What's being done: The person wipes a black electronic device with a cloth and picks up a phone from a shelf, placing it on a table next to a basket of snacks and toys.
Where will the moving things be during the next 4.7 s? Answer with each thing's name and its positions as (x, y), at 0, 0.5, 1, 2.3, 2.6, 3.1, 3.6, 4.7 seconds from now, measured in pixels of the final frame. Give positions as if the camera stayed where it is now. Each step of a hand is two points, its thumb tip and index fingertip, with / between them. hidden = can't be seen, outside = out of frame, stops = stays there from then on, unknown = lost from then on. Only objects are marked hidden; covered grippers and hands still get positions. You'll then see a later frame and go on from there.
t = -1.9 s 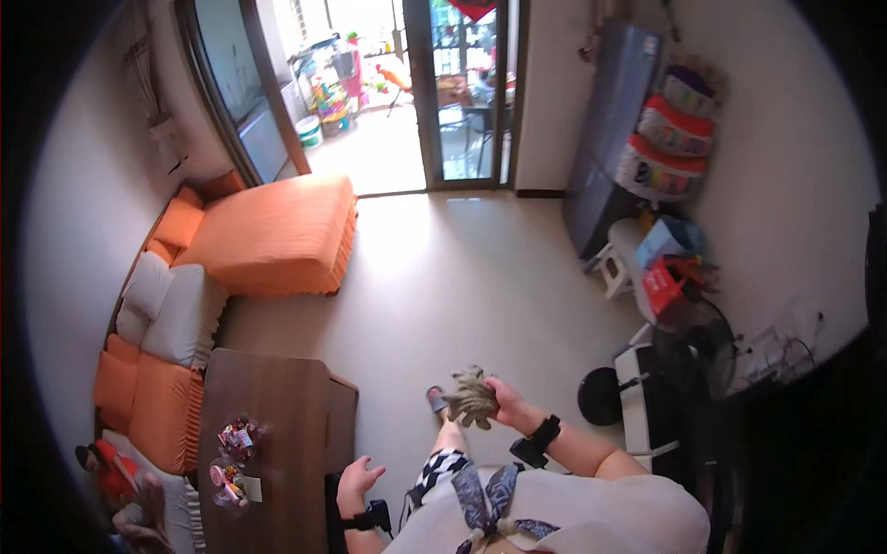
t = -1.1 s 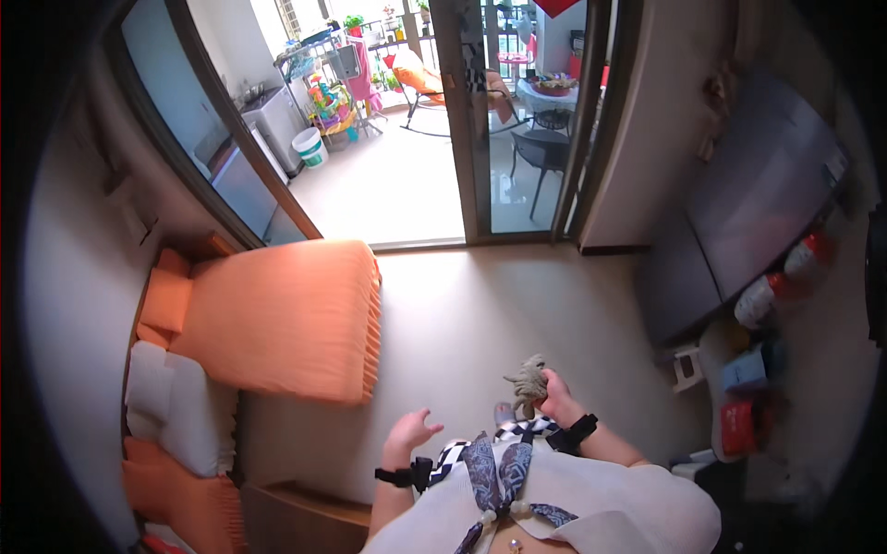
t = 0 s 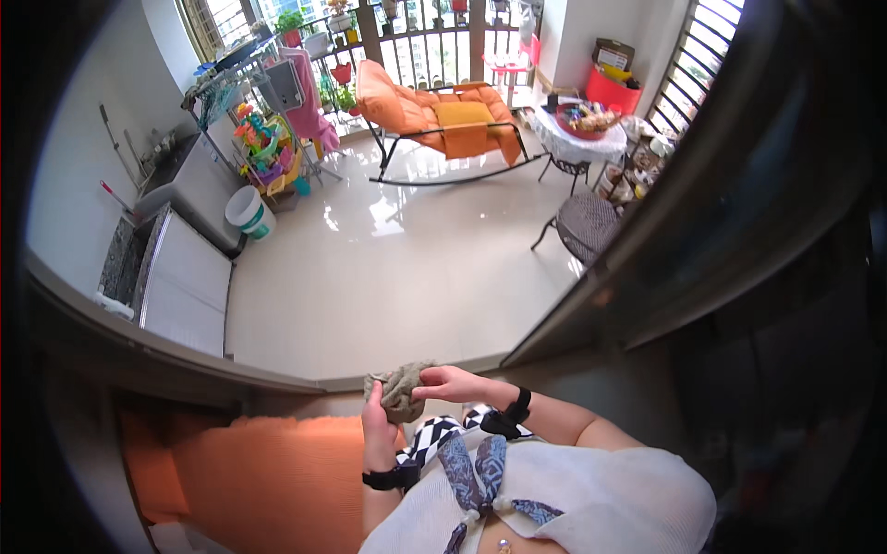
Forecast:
olive-green cloth: (399, 392) (379, 279) (413, 184) (513, 106) (522, 115) (536, 146) (550, 152) (574, 169)
left hand: (372, 376)/(390, 369) (367, 260)/(374, 262) (413, 167)/(416, 172) (517, 99)/(515, 103) (523, 108)/(520, 113) (537, 143)/(532, 147) (549, 148)/(546, 151) (576, 162)/(573, 165)
right hand: (412, 385)/(413, 385) (427, 238)/(430, 241) (478, 206)/(480, 213) (584, 180)/(588, 187) (620, 211)/(622, 214) (639, 245)/(644, 250) (644, 244)/(650, 250) (585, 154)/(582, 153)

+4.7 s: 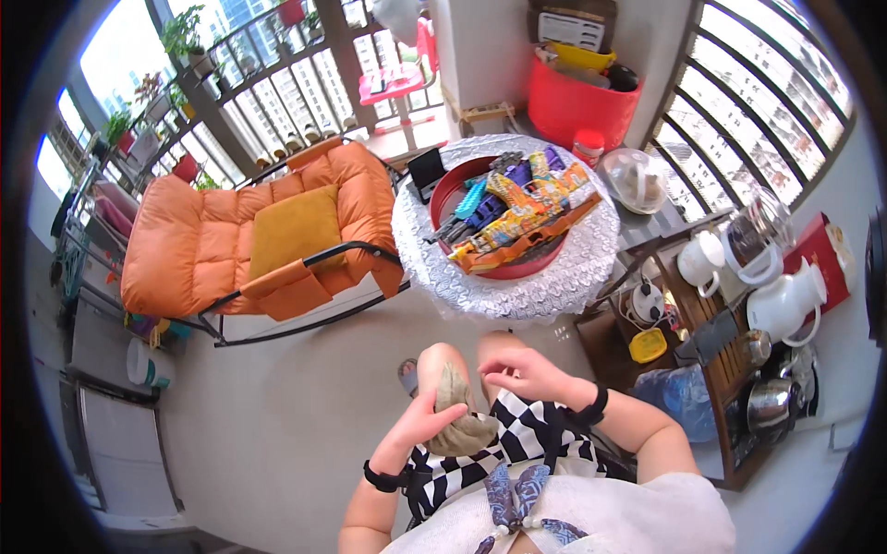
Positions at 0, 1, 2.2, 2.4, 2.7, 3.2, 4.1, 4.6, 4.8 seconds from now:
olive-green cloth: (459, 421) (272, 354) (252, 326) (300, 322) hidden hidden (250, 263) (240, 247) (247, 256)
black smartphone: (377, 83) (377, 83) (377, 83) (379, 82) (382, 86) (381, 87) (318, 110) (264, 185) (277, 199)
left hand: (465, 405)/(464, 395) (277, 339)/(256, 334) (259, 317)/(244, 331) (254, 323)/(241, 337) (239, 346)/(225, 360) (240, 352)/(229, 365) (246, 270)/(235, 256) (255, 210)/(277, 219) (266, 217)/(287, 221)
right hand: (491, 377)/(486, 368) (304, 285)/(310, 285) (372, 97)/(383, 95) (375, 93)/(392, 89) (377, 99)/(400, 91) (380, 103)/(399, 88) (321, 128)/(331, 133) (250, 226)/(295, 206) (256, 239)/(311, 211)

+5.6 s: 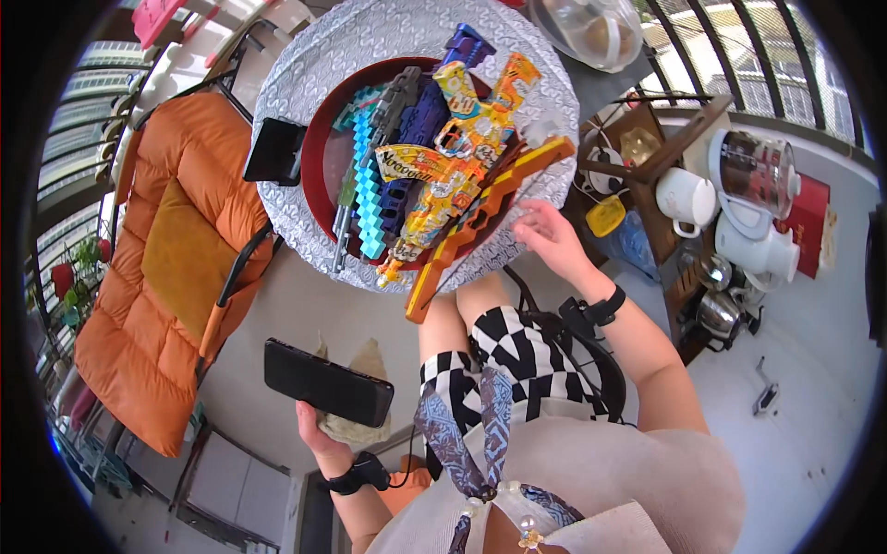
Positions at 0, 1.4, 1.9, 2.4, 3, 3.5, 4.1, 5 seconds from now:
olive-green cloth: (356, 421) (428, 434) (414, 445) (427, 433) (434, 430) (433, 435) (441, 429) (474, 402)
black smartphone: (328, 382) (401, 427) (383, 445) (398, 431) (404, 425) (405, 432) (415, 422) (462, 403)
red basin of toy guns: (413, 166) (441, 265) (464, 340) (466, 338) (471, 341) (465, 339) (467, 336) (459, 330)
left hand: (296, 397)/(309, 367) (388, 443)/(382, 423) (378, 464)/(370, 441) (386, 448)/(382, 426) (389, 444)/(387, 420) (391, 451)/(389, 426) (396, 439)/(395, 417) (442, 396)/(440, 373)
right hand: (519, 229)/(520, 204) (522, 256)/(512, 226) (534, 309)/(512, 276) (531, 302)/(507, 273) (534, 306)/(512, 277) (526, 301)/(501, 275) (520, 309)/(506, 273) (485, 407)/(461, 362)

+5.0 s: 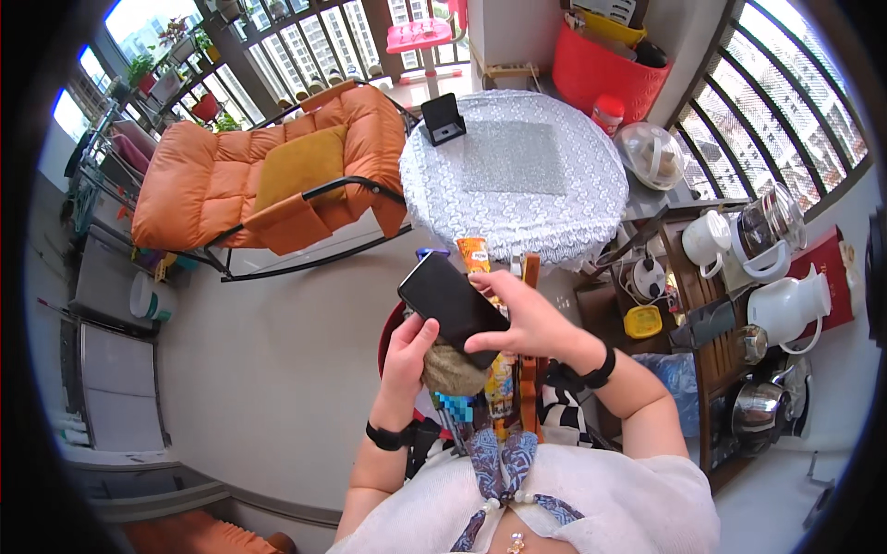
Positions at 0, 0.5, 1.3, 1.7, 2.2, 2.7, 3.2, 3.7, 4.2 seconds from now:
olive-green cloth: (452, 370) (422, 397) (417, 392) (412, 396) (439, 370) (465, 371) (476, 367) (473, 358) (458, 336)
black smartphone: (453, 307) (415, 353) (410, 355) (412, 352) (456, 313) (479, 314) (494, 311) (493, 300) (527, 221)
black phone stand device: (443, 119) (443, 119) (534, 128) (584, 158) stops
left hand: (431, 316)/(444, 300) (385, 357)/(406, 348) (383, 357)/(397, 342) (380, 355)/(395, 342) (425, 315)/(440, 304) (449, 306)/(467, 298) (465, 303)/(483, 294) (465, 295)/(483, 286) (428, 296)/(444, 280)
right hand: (469, 346)/(476, 277) (477, 127)/(485, 116) (550, 136)/(558, 139) (596, 166)/(606, 169) (529, 254)/(519, 236) (505, 322)/(503, 284) (527, 320)/(519, 281) (500, 353)/(525, 270) (527, 268)/(560, 196)

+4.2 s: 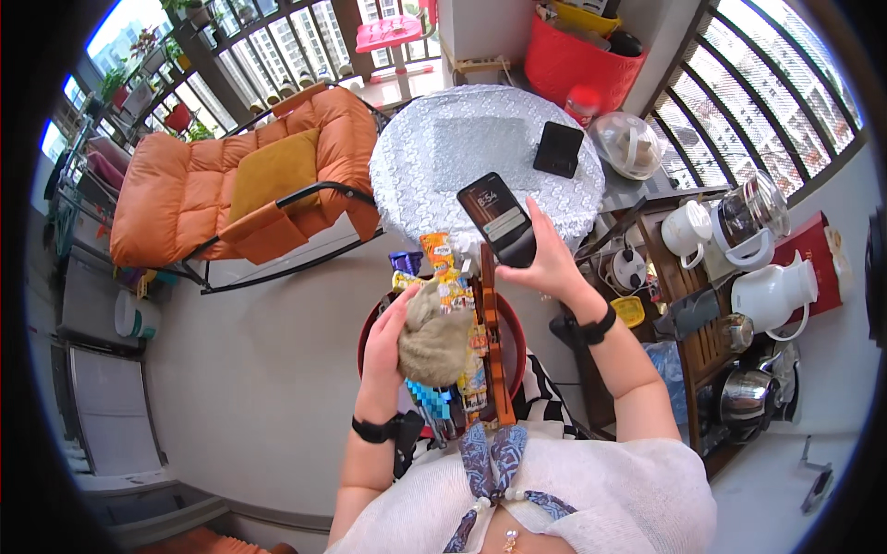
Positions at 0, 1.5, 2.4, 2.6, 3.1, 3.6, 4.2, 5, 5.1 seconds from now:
olive-green cloth: (435, 339) (431, 338) (475, 348) (519, 299) (463, 330) (423, 327) (450, 339) (437, 345) (448, 356)
black smartphone: (499, 220) hidden (509, 186) stops
black phone stand device: (559, 150) (488, 189) (378, 299) (393, 314) (390, 337) (405, 362) (414, 359) (397, 361) (403, 362)
left hand: (402, 301)/(418, 284) (410, 284)/(397, 257) (362, 321)/(359, 293) (366, 327)/(356, 287) (356, 325)/(375, 282) (373, 332)/(398, 301) (384, 334)/(417, 298) (367, 330)/(404, 299) (367, 331)/(411, 302)
right hand: (502, 267)/(533, 192) (521, 197)/(518, 179) (483, 335)/(484, 321) (535, 290)/(522, 273) (474, 324)/(472, 301) (438, 386)/(410, 322) (446, 406)/(451, 381) (441, 390)/(437, 370) (444, 387)/(450, 367)

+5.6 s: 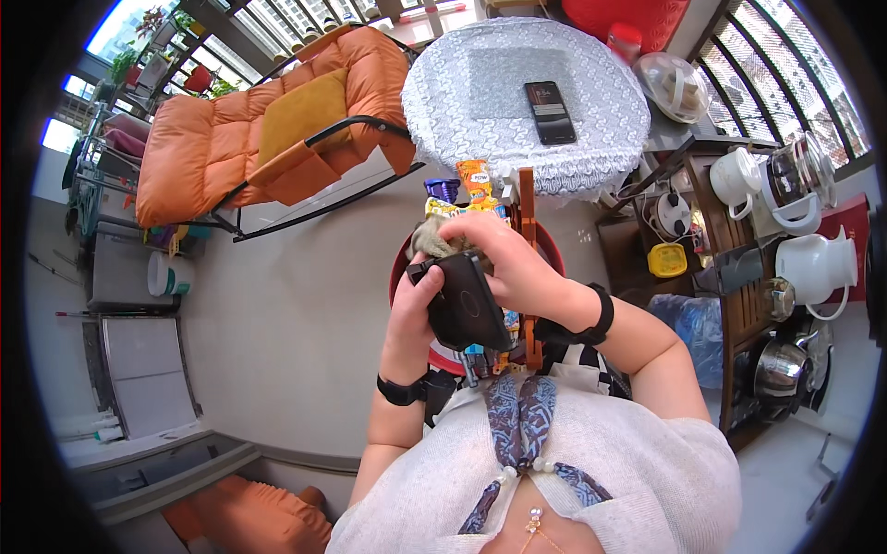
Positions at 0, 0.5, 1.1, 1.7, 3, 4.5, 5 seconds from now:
olive-green cloth: (434, 241) (436, 251) (451, 280) (474, 324) (469, 297) (555, 217) (480, 225)
black phone stand device: (463, 301) (476, 310) (396, 314) (391, 294) (420, 278) (457, 238) (459, 284)
left hand: (434, 265)/(449, 240) (446, 275)/(446, 253) (368, 300)/(391, 252) (364, 278)/(385, 239) (412, 292)/(429, 261) (459, 272)/(422, 221) (473, 300)/(451, 241)
right hand: (455, 270)/(444, 239) (455, 278)/(451, 246) (471, 316)/(442, 258) (483, 346)/(481, 330) (457, 347)/(499, 314) (570, 198)/(574, 196) (465, 259)/(460, 213)

